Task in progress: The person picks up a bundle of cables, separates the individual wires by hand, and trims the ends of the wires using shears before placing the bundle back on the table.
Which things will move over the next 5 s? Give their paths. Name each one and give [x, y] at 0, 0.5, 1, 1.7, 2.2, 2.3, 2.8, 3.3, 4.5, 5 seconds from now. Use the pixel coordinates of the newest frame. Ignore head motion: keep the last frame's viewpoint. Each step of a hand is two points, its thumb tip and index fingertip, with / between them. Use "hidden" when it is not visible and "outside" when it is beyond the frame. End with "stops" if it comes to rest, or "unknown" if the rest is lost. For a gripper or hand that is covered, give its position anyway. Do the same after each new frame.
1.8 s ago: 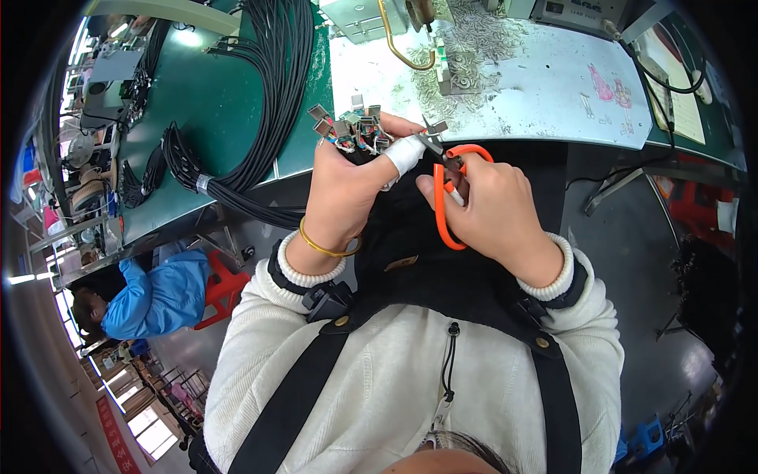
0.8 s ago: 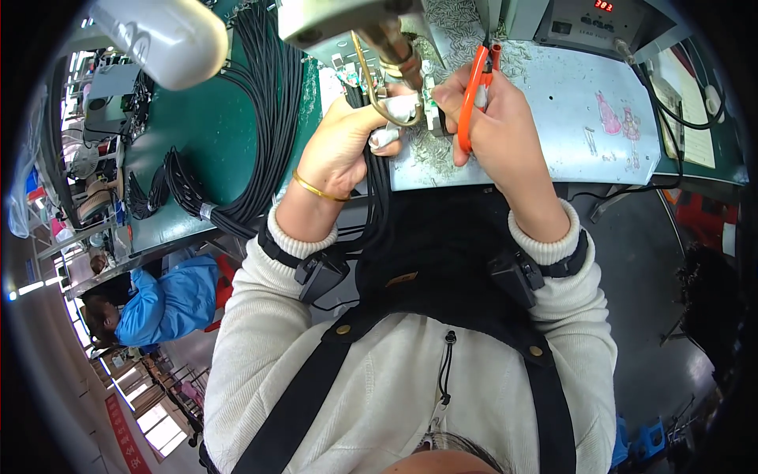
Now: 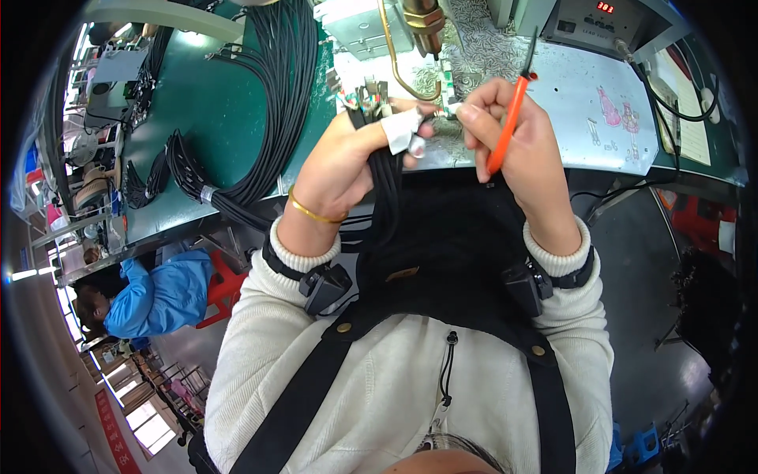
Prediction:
orange-handled shears: [516, 104] [507, 148] [481, 152] [476, 198] [497, 171] [469, 195] [487, 172] [487, 69] [555, 139] [469, 200]
bundle of black cables with metal connectors: [372, 128] [381, 185] [381, 198] [372, 178] [368, 170] [361, 172] [370, 125] [378, 91] [348, 168] [361, 182]
left hand: [419, 119]/[428, 112] [430, 192]/[436, 175] [413, 175]/[419, 163] [421, 174]/[416, 160] [422, 174]/[420, 158] [421, 174]/[419, 158] [413, 123]/[420, 116] [420, 84]/[424, 80] [401, 156]/[410, 144] [410, 180]/[411, 170]
right hand: [462, 105]/[469, 112] [454, 154]/[460, 156] [435, 161]/[443, 181] [448, 171]/[451, 162] [446, 176]/[458, 174] [439, 199]/[462, 192] [448, 172]/[463, 186] [448, 77]/[458, 84] [511, 135]/[518, 136] [455, 197]/[457, 170]

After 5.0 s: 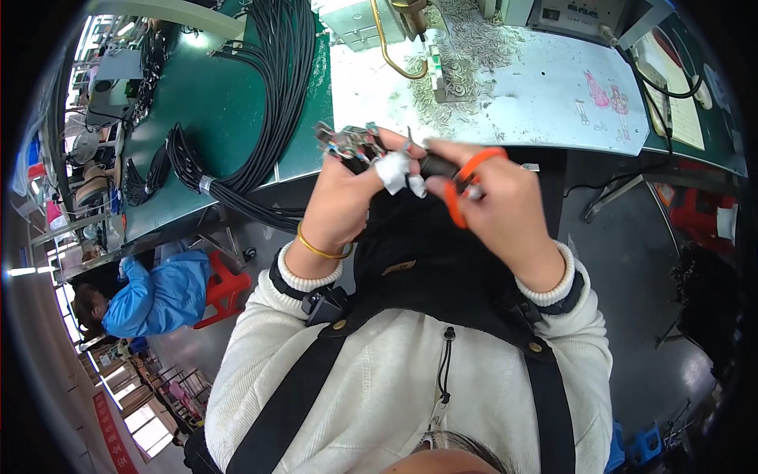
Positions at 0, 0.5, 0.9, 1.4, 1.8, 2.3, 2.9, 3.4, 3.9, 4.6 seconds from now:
orange-handled shears: [462, 179] [485, 146] [476, 138] [469, 195] [489, 156] [451, 173] [485, 134] [477, 53] [476, 54] [515, 102]
bundle of black cables with metal connectors: [356, 161] [368, 165] [376, 178] [370, 155] [371, 155] [361, 151] [368, 97] [371, 78] [371, 79] [353, 135]
left hand: [404, 159]/[404, 150] [414, 157]/[412, 146] [419, 159]/[417, 150] [420, 165]/[416, 152] [425, 152]/[420, 133] [421, 148]/[417, 132] [413, 94]/[419, 87] [413, 70]/[416, 70] [415, 74]/[412, 71] [402, 127]/[416, 115]
right hand: [448, 177]/[450, 150] [447, 152]/[449, 150] [431, 159]/[438, 174] [451, 155]/[446, 143] [446, 149]/[448, 138] [430, 185]/[458, 180] [448, 134]/[457, 149] [437, 61]/[445, 69] [438, 62]/[446, 69] [463, 107]/[468, 109]

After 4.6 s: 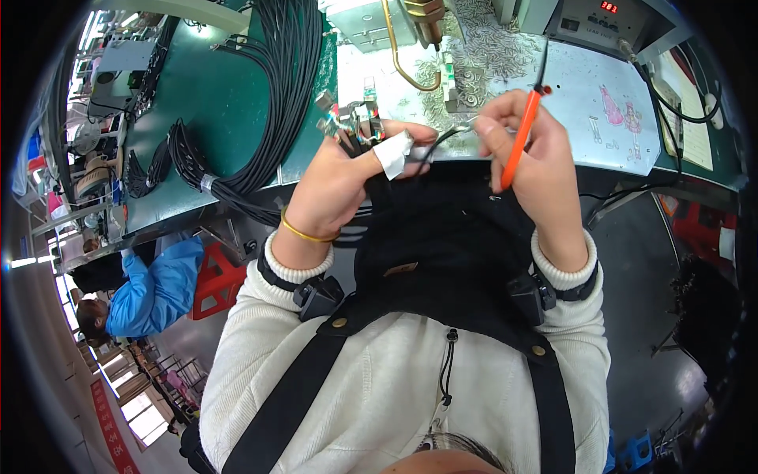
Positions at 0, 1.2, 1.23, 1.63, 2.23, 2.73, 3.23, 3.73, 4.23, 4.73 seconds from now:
orange-handled shears: [528, 118] [508, 161] [506, 161] [499, 160] [496, 211] [522, 168] [460, 187] [490, 63] [490, 68] [503, 80]
bundle of black cables with metal connectors: [359, 145] [396, 197] [401, 206] [421, 223] [383, 164] [385, 169] [378, 155] [385, 87] [381, 86] [380, 98]
left hand: [410, 138]/[425, 125] [436, 196]/[452, 176] [435, 196]/[452, 176] [420, 200]/[454, 189] [431, 170]/[430, 157] [436, 166]/[434, 152] [431, 154]/[431, 143] [421, 76]/[426, 74] [421, 81]/[422, 80] [420, 91]/[427, 85]
right hand: [475, 121]/[480, 122] [470, 156]/[477, 179] [471, 155]/[478, 181] [474, 168]/[480, 209] [464, 166]/[462, 162] [465, 159]/[465, 154] [441, 191]/[463, 197] [459, 69]/[464, 83] [451, 74]/[459, 82] [461, 81]/[468, 88]

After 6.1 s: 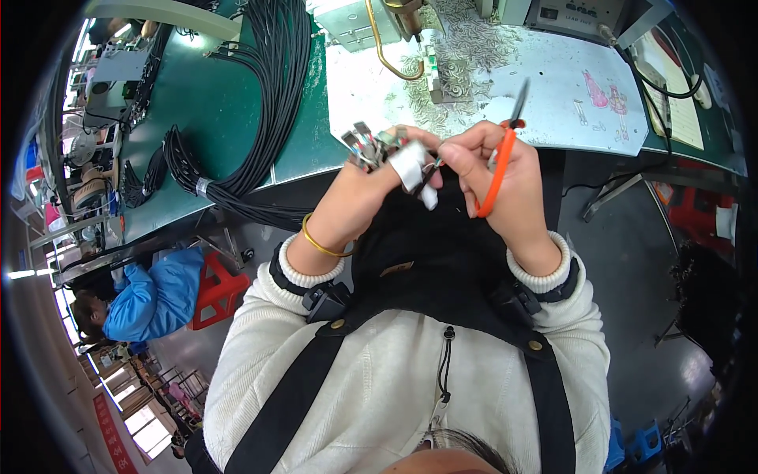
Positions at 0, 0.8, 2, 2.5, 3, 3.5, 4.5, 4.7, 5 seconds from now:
orange-handled shears: [506, 147] [469, 203] [454, 174] [472, 53] [471, 56] [486, 73] [463, 189] [472, 165] [480, 158]
bundle of black cables with metal connectors: [374, 159] [368, 157] [367, 131] [370, 76] [367, 74] [360, 98] [353, 161] [362, 159] [357, 145]
left hand: [420, 151]/[439, 129] [417, 169]/[420, 154] [412, 134]/[418, 118] [406, 68]/[409, 65] [405, 72]/[404, 76] [402, 89]/[412, 86] [407, 153]/[407, 136] stops
right hand: [444, 152]/[444, 157] [457, 161]/[447, 150] [432, 179]/[454, 184] [438, 57]/[443, 67] [436, 62]/[443, 71] [444, 73]/[450, 82] [449, 147]/[448, 134] [436, 146]/[444, 133] [438, 157]/[457, 151]

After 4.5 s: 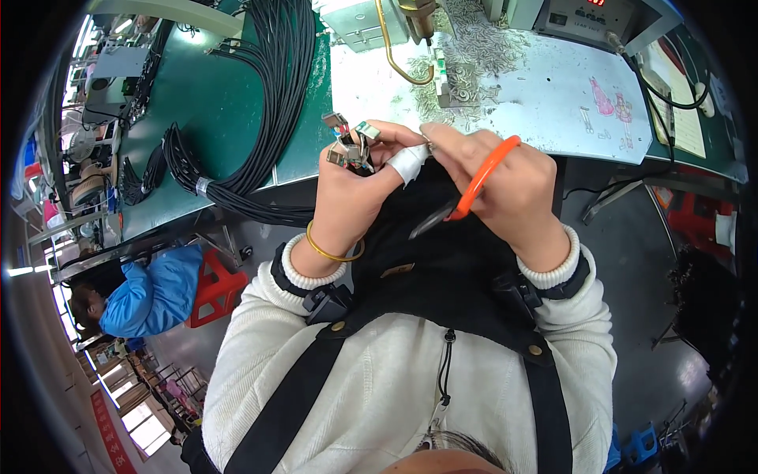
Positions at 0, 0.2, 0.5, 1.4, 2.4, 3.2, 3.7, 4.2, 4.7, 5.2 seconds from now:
orange-handled shears: [470, 196] [480, 172] [488, 164] [470, 157] [485, 59] [512, 119] [506, 145] [468, 175] [481, 182] [504, 154]
bundle of black cables with metal connectors: [359, 164] [368, 162] [364, 148] [370, 107] [377, 84] [377, 146] [395, 175] [380, 151] [383, 167] [368, 150]
left hand: [415, 157]/[415, 139] [416, 154]/[421, 136] [413, 155]/[419, 139] [409, 103]/[422, 94] [417, 75]/[422, 77] [419, 137]/[430, 122] [427, 169]/[442, 150] [427, 155]/[426, 141] [423, 158]/[423, 141] [423, 151]/[425, 137]
right hand: [457, 152]/[456, 140] [445, 151]/[452, 138] [446, 163]/[464, 156] [440, 155]/[458, 167] [445, 66]/[453, 75] [478, 103]/[499, 112] [474, 137]/[486, 162] [458, 153]/[461, 142] [470, 152]/[467, 132] [453, 155]/[466, 155]

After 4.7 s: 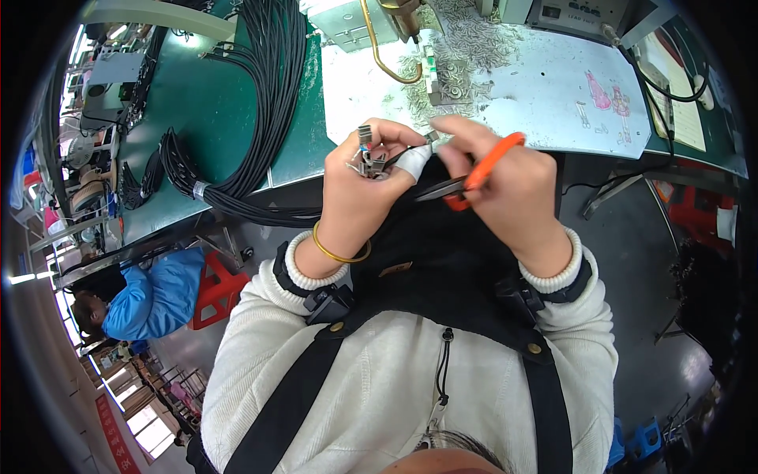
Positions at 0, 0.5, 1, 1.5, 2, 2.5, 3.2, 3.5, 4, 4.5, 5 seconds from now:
orange-handled shears: [474, 180] [496, 151] [454, 167] [470, 58] [470, 57] [500, 89] [491, 141] [484, 143] [459, 212] [481, 180] [503, 133]
bundle of black cables with metal connectors: [374, 168] [358, 152] [357, 120] [366, 81] [363, 84] [357, 119] [371, 170] [380, 176] [364, 164] [367, 172] [362, 155]
left hand: [415, 157]/[414, 140] [413, 151]/[416, 136] [405, 122]/[411, 110] [406, 69]/[414, 68] [405, 75]/[409, 75] [404, 117]/[420, 96] [425, 159]/[423, 143] [422, 161]/[427, 146] [417, 160]/[418, 148] [418, 165]/[419, 139] [419, 149]/[420, 132]
right hand: [462, 150]/[457, 131] [444, 154]/[458, 154] [435, 169]/[453, 180] [435, 61]/[443, 68] [434, 66]/[440, 71] [453, 91]/[460, 96] [454, 138]/[455, 166] [440, 148]/[446, 176] [450, 172]/[440, 153] [446, 159]/[451, 151] [447, 133]/[443, 139]

